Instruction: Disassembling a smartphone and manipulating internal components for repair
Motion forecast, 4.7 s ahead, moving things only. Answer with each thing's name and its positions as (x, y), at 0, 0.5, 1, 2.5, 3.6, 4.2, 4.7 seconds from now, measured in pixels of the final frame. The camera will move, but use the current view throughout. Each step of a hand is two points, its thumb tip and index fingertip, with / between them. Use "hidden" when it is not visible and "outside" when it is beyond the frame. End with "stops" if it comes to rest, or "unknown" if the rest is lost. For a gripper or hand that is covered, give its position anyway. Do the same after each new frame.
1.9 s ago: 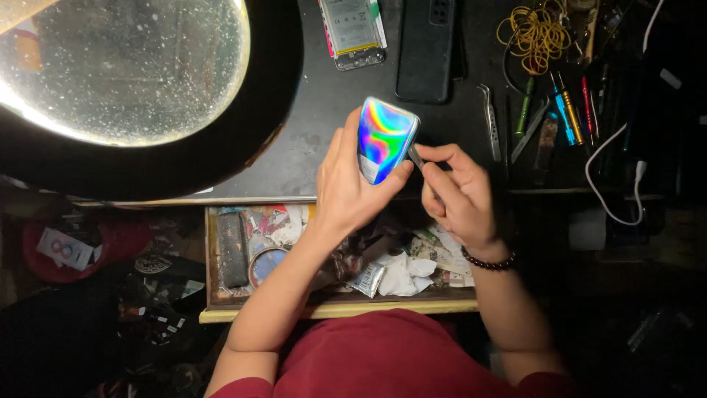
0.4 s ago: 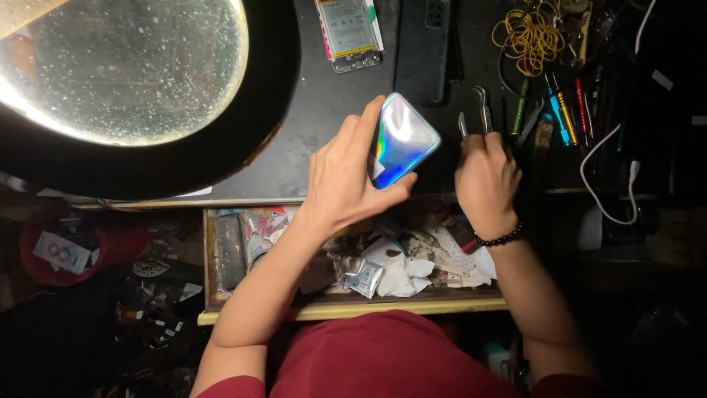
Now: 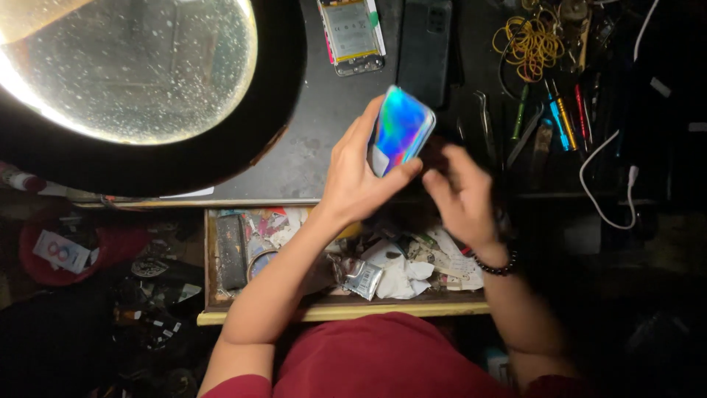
blue smartphone: (400, 135) (391, 143) (395, 139) (399, 135) (364, 136) (358, 132) (363, 138)
iridescent blue phone back cover: (399, 133) (386, 134) (388, 132) (396, 133) (364, 136) (358, 132) (363, 138)
metal scalpel pry tool: (461, 140) (460, 156) stops
left hand: (419, 166)/(386, 95) (408, 149)/(385, 98) (390, 161)/(387, 80) (427, 151)/(445, 107) (297, 131)/(334, 109) (312, 125)/(383, 117) (316, 124)/(390, 124)
right hand: (428, 173)/(429, 153) (397, 185)/(389, 202) (391, 188)/(383, 174) (452, 185)/(424, 136) (414, 158)/(412, 119) (407, 173)/(398, 141) (415, 174)/(399, 151)

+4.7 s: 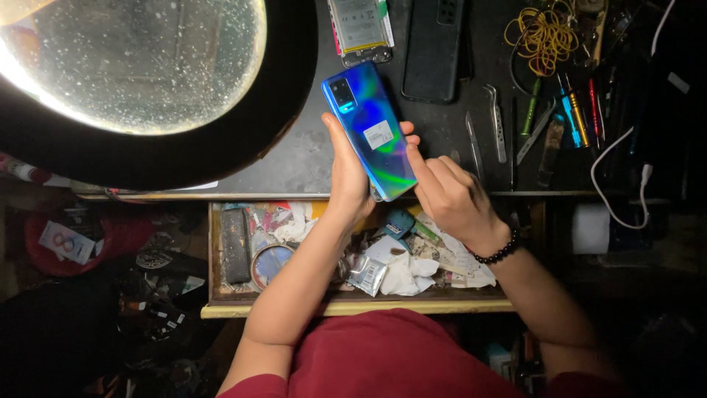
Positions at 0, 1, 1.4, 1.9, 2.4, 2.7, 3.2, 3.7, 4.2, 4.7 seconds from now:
blue smartphone: (371, 130) (382, 115) (404, 127) (429, 125) (434, 98) (430, 90) (419, 131) (420, 141) (403, 202) hidden
iridescent blue phone back cover: (371, 130) (382, 115) (400, 125) (428, 123) (434, 90) (430, 86) (417, 127) (414, 135) (375, 205) hidden
left hand: (323, 116)/(399, 117) (424, 161)/(357, 99) (416, 168)/(389, 108) (439, 165)/(412, 110) (444, 136)/(435, 77) (423, 122)/(429, 87) (437, 135)/(398, 53) (435, 141)/(423, 75) (435, 133)/(427, 91) (418, 113)/(420, 95)
right hand: (424, 169)/(408, 144) (420, 168)/(412, 158) (409, 164)/(408, 126) (447, 152)/(421, 132) (416, 162)/(415, 142) (414, 165)/(417, 147) (413, 172)/(401, 159) (406, 179)/(401, 162) (406, 183)/(394, 149) (412, 181)/(398, 149)

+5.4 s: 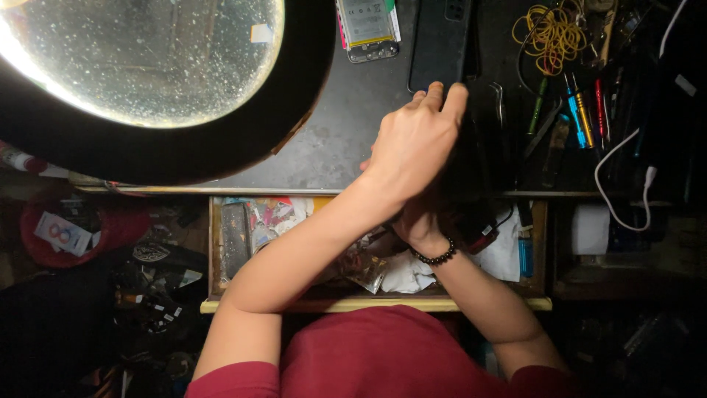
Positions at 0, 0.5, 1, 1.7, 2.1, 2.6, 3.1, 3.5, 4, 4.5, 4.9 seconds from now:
blue smartphone: hidden hidden hidden (448, 122) (448, 123) (449, 124) (427, 154) (431, 153) (442, 153) (433, 146) (423, 151)
iridescent blue phone back cover: hidden hidden hidden (436, 106) (375, 206) (383, 196) (421, 153) (428, 152) (409, 162) (400, 161) (389, 160)
left hand: (437, 107)/(448, 96) (424, 112)/(433, 94) (419, 95)/(426, 109) (443, 106)/(422, 107) (416, 111)/(418, 108) (430, 98)/(415, 99) (421, 126)/(400, 83) (397, 140)/(398, 113) (442, 90)/(396, 113) (420, 82)/(402, 101) (398, 87)/(404, 103)
right hand: (441, 188)/(428, 165) (445, 198)/(431, 173) (439, 198)/(424, 170) (420, 206)/(405, 162) (415, 196)/(408, 155) (414, 185)/(404, 158) (427, 166)/(412, 148) (431, 153)/(407, 139) (414, 175)/(398, 159) (404, 159)/(400, 148) (399, 166)/(396, 154)

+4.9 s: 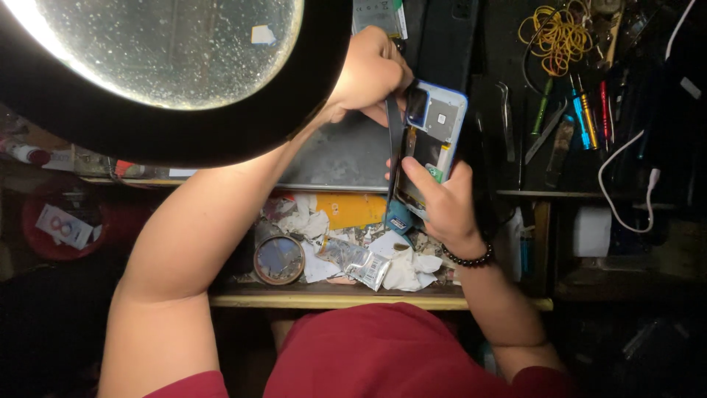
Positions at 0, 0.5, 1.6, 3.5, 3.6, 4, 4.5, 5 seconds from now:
blue smartphone: (429, 146) (430, 146) (453, 143) (405, 135) (407, 138) (409, 141) stops
iridescent blue phone back cover: (394, 155) (376, 156) (373, 138) (383, 73) stops
left hand: (405, 81)/(410, 97) (386, 93)/(407, 92) (375, 93)/(371, 89) (392, 131)/(400, 123) (395, 131)/(402, 122) (397, 134)/(404, 127) stops
right hand: (404, 160)/(401, 149) (414, 157)/(411, 138) (458, 131)/(426, 130) unknown

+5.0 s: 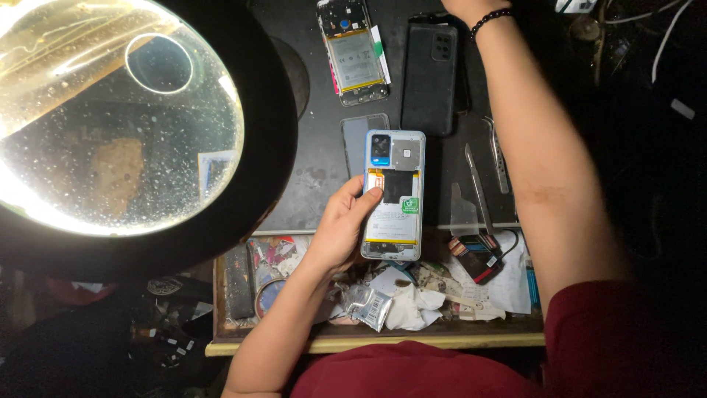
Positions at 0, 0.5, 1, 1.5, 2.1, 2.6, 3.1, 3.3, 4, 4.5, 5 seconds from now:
blue smartphone: (393, 195) (393, 194) (380, 194) (355, 209) (351, 213) (351, 211) (350, 210) (351, 208) (353, 206) (348, 199) (355, 197)
SIM ejector pin: hidden hidden hidden hidden (369, 175) (370, 184) (370, 184) (372, 183) (384, 171) (375, 161) hidden
left hand: (380, 186)/(390, 180) (380, 187)/(389, 181) (373, 191)/(375, 181) (355, 207)/(362, 169) (351, 212)/(365, 168) (357, 214)/(351, 161) (358, 212)/(345, 160) (362, 210)/(340, 158) (362, 208)/(337, 162) (355, 199)/(346, 176) (359, 198)/(324, 157)

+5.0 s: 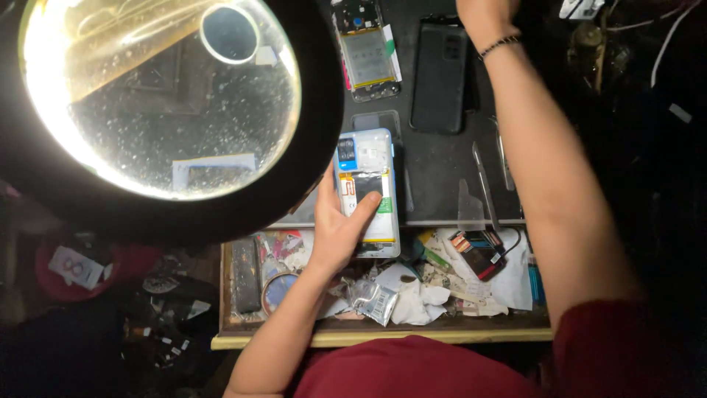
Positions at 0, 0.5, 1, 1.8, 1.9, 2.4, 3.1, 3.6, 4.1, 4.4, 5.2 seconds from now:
blue smartphone: (368, 192) (368, 192) (373, 199) (377, 211) (377, 212) (367, 213) (364, 215) (360, 213) (352, 207) (356, 208) (362, 211)
left hand: (373, 193)/(338, 151) (368, 191)/(334, 147) (379, 203)/(345, 154) (375, 213)/(340, 157) (374, 213)/(339, 158) (372, 215)/(338, 163) (369, 216)/(337, 165) (364, 213)/(329, 164) (358, 207)/(322, 163) (360, 208)/(325, 165) (365, 209)/(348, 172)
right hand: (457, 16)/(449, 24) (460, 7)/(448, 17) (434, 85)/(433, 78) (411, 179)/(419, 156) (410, 179)/(417, 157) (400, 174)/(402, 167) (401, 177)/(395, 171) (405, 172)/(402, 172) (385, 177)/(389, 181) (419, 169)/(417, 161) (542, 144)/(551, 160)

